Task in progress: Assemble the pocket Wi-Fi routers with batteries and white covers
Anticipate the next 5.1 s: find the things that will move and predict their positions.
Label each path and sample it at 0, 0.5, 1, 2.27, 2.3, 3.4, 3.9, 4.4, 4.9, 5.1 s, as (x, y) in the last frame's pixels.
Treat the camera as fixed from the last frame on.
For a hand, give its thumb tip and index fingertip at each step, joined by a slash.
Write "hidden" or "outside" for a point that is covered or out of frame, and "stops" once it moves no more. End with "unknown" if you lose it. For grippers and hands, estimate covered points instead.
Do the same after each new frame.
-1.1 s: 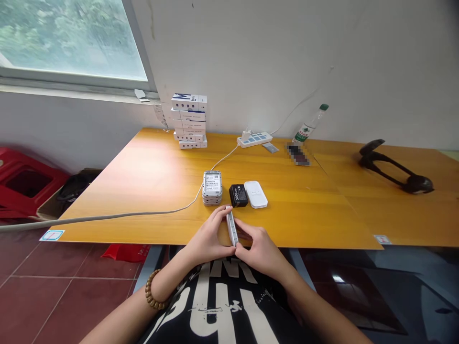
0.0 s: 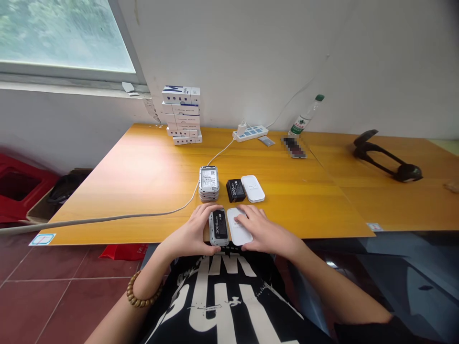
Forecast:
pocket Wi-Fi router body: (219, 227) (225, 227) (226, 224) (234, 228) (234, 228) (215, 197) (209, 176) stops
white router cover: (240, 226) (261, 208) (253, 187) (255, 182) stops
black battery: (219, 226) (225, 224) (226, 221) (233, 225) (233, 225) (238, 183) (236, 187) stops
left hand: (217, 246)/(223, 208) (223, 247)/(228, 210) (225, 245)/(228, 206) (232, 247)/(233, 206) (232, 247)/(233, 206) (216, 219)/(209, 175) (208, 191)/(205, 157) (206, 194)/(204, 158) (210, 155)/(209, 156) (211, 169)/(212, 162)
right hand: (244, 245)/(234, 221) (265, 228)/(256, 203) (259, 202)/(246, 181) (227, 224)/(229, 213) (227, 223)/(229, 213) (237, 177)/(230, 176) (239, 201)/(229, 178) (240, 198)/(231, 176) (243, 159)/(241, 156) (245, 160)/(242, 156)

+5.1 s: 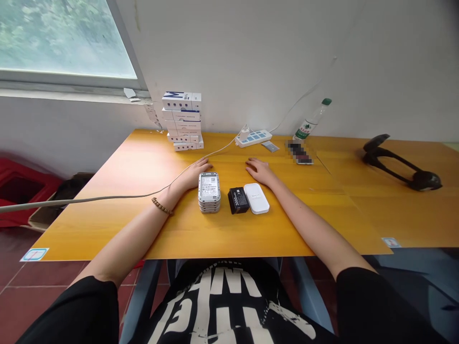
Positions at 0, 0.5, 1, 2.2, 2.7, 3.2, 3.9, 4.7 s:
pocket Wi-Fi router body: (209, 186) (209, 186) (209, 186) (209, 186) (209, 186) (209, 186) (225, 235) (233, 247)
black battery: (239, 198) (239, 198) (239, 198) (239, 198) (239, 198) (239, 198) (251, 204) (233, 243)
left hand: (211, 177)/(213, 170) (210, 178)/(213, 170) (210, 178)/(213, 169) (209, 178)/(213, 169) (211, 178)/(213, 170) (212, 174)/(214, 163) (225, 259)/(231, 214) (233, 264)/(237, 228)
right hand: (247, 168)/(244, 163) (248, 167)/(245, 161) (248, 167)/(246, 161) (248, 168)/(246, 161) (248, 167)/(246, 161) (243, 189)/(237, 177) (249, 223)/(243, 199) (233, 255)/(225, 245)

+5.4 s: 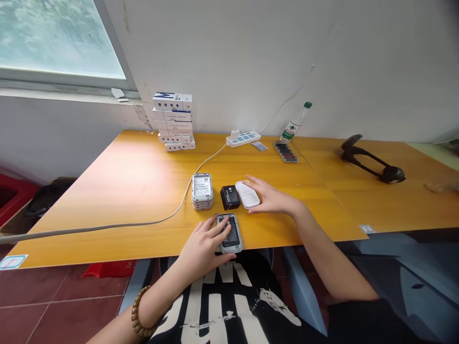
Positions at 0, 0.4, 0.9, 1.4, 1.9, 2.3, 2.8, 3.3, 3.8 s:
pocket Wi-Fi router body: (230, 234) (229, 234) (222, 236) (228, 245) (230, 247) (230, 249) (226, 256) (226, 231) (225, 237)
white router cover: (247, 194) (248, 191) (234, 235) (230, 242) (232, 244) (231, 247) (228, 256) (227, 230) (225, 236)
left hand: (231, 253)/(233, 227) (228, 254)/(230, 224) (230, 255)/(226, 216) (228, 267)/(231, 219) (232, 267)/(234, 221) (229, 268)/(234, 234) (221, 231)/(211, 245) (227, 245)/(222, 253) (224, 237)/(225, 246)
right hand: (248, 212)/(240, 183) (245, 207)/(238, 174) (237, 267)/(230, 219) (237, 267)/(224, 220) (236, 272)/(228, 223) (231, 235)/(228, 227) (226, 234)/(233, 245) (223, 245)/(224, 249) (226, 236)/(221, 230)

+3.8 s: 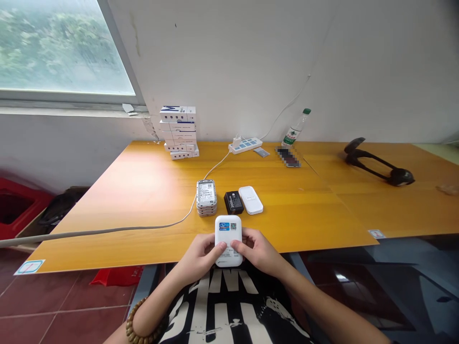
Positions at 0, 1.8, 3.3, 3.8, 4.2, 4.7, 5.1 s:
pocket Wi-Fi router body: (229, 242) (244, 169) (240, 169) stops
white router cover: (229, 240) (244, 166) (241, 167) stops
pocket Wi-Fi router body: (207, 193) (206, 193) (214, 211) (228, 243) (230, 245) (228, 243) (231, 241)
black battery: (234, 201) (234, 201) (234, 201) (238, 201) (229, 236) stops
left hand: (228, 242)/(229, 251) (212, 209)/(213, 180) (221, 236)/(225, 194) (233, 275)/(232, 226) (229, 267)/(227, 223) (230, 264)/(231, 224) (229, 266)/(233, 229)

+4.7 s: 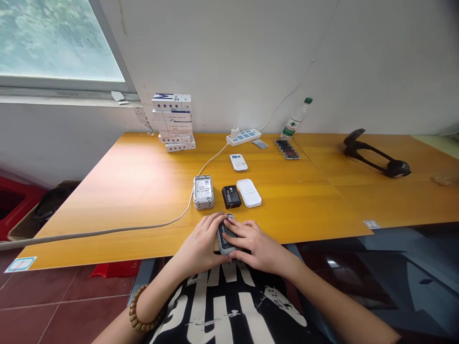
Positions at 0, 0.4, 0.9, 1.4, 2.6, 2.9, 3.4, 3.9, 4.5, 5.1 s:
pocket Wi-Fi router body: (227, 236) (230, 234) (229, 234) (230, 241) (235, 242) (233, 244) (235, 229) (234, 233) (240, 162) (239, 160)
white router cover: (249, 192) (248, 193) (246, 203) (229, 239) (235, 239) (232, 243) (235, 227) (234, 231) (239, 159) (238, 158)
left hand: (228, 256)/(230, 217) (228, 258)/(231, 222) (228, 256)/(227, 210) (226, 261)/(229, 213) (234, 239)/(229, 215) (230, 233)/(226, 235) (232, 242)/(231, 242) (234, 231)/(228, 245) (212, 203)/(209, 171) (209, 206)/(211, 176)
right hand: (230, 259)/(219, 240) (246, 210)/(236, 183) (243, 225)/(242, 179) (238, 260)/(227, 215) (238, 223)/(233, 227) (236, 231)/(233, 234) (229, 249)/(227, 244) (230, 257)/(231, 204) (242, 171)/(234, 150) (240, 171)/(233, 148)

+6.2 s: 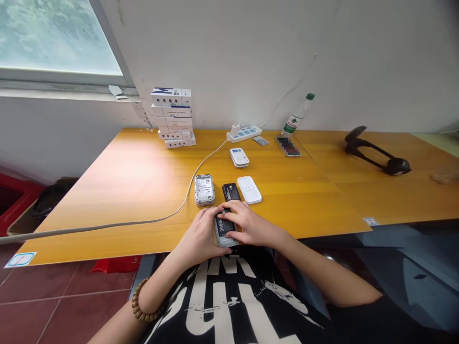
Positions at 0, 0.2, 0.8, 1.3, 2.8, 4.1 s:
pocket Wi-Fi router body: (226, 231) (227, 231) (230, 228) (229, 228) (231, 239) (230, 233)
black battery: (225, 226) (226, 226) (229, 226) (229, 225) (231, 236) hidden
white router cover: (249, 189) (249, 189) (247, 189) (250, 197) (230, 220) (230, 230)
left hand: (228, 249)/(223, 208) (228, 247)/(226, 210) (230, 248)/(230, 214) (230, 250)/(227, 206) (231, 253)/(231, 207) (233, 252)/(233, 210)
right hand: (227, 235)/(216, 219) (228, 238)/(217, 224) (251, 204)/(237, 175) (249, 211)/(238, 185) (230, 226)/(231, 210) (229, 254)/(223, 217)

